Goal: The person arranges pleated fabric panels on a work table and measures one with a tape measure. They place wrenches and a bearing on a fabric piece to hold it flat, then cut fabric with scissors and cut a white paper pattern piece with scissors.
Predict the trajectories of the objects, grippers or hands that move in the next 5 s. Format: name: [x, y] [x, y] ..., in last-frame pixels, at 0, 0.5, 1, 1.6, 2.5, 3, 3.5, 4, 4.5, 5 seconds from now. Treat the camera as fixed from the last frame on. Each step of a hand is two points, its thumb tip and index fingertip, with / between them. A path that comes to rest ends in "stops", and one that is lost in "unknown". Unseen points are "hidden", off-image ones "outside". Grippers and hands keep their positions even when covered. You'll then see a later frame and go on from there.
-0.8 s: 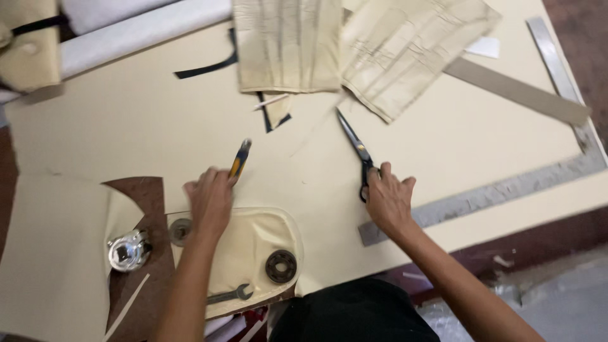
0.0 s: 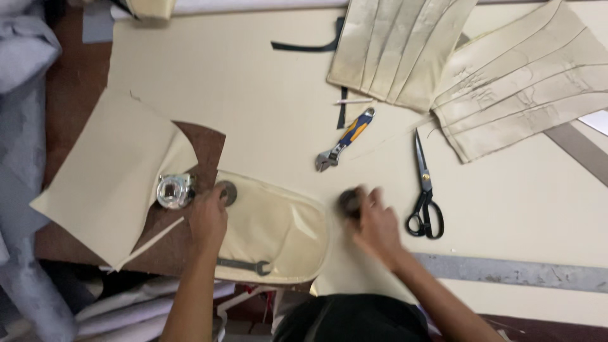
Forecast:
dark ball bearing: [351, 202] [372, 189] [372, 189] [372, 189] hidden hidden hidden hidden hidden hidden
round metal disc weight: [225, 194] [167, 223] [152, 225] stops
steel open-ended spanner: [241, 265] [247, 263] [315, 260] [478, 210] [456, 222] stops
rounded cream sewn cover: [269, 230] [269, 230] [285, 228] [438, 124] [376, 152] stops
rounded cream cut piece with white backing: hidden hidden hidden [277, 220] [270, 229] [277, 223] [253, 236] [310, 231] [289, 240] [256, 188]
left hand: [222, 199]/[220, 186] [177, 229]/[168, 219] [258, 234]/[247, 226] [428, 197]/[416, 156] [240, 237]/[234, 230] [279, 204]/[287, 202] [256, 219]/[245, 181] [311, 233]/[314, 210] [282, 217]/[286, 219] [274, 141]/[279, 123]
right hand: [346, 224]/[357, 189] [280, 276]/[273, 254] [358, 272]/[352, 262] [475, 225]/[480, 219] [308, 208]/[301, 182] [311, 262]/[288, 223] [300, 226]/[298, 205] [325, 234]/[326, 220] [326, 262]/[340, 248] [310, 217]/[316, 217]

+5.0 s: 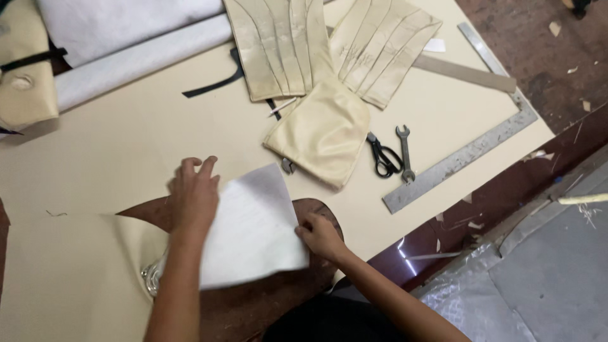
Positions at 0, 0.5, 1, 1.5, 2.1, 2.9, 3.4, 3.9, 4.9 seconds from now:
black-handled scissors: [379, 151] [379, 151] [379, 151] [380, 148] [359, 299] [335, 314] [332, 309] [333, 309] [319, 288]
rounded cream cut piece with white backing: [237, 231] [234, 226] [225, 229] [215, 239] [226, 224] stops
left hand: [226, 182]/[220, 165] [269, 241]/[258, 216] [240, 240]/[218, 222] [156, 256]/[143, 245] [278, 236]/[272, 215] [280, 224]/[275, 202] stops
right hand: [295, 230]/[300, 227] [377, 206]/[380, 195] [399, 175]/[402, 161] [378, 177]/[388, 171] [388, 334]/[371, 330] outside outside/[339, 340] outside/[338, 338] [335, 323]/[329, 314]

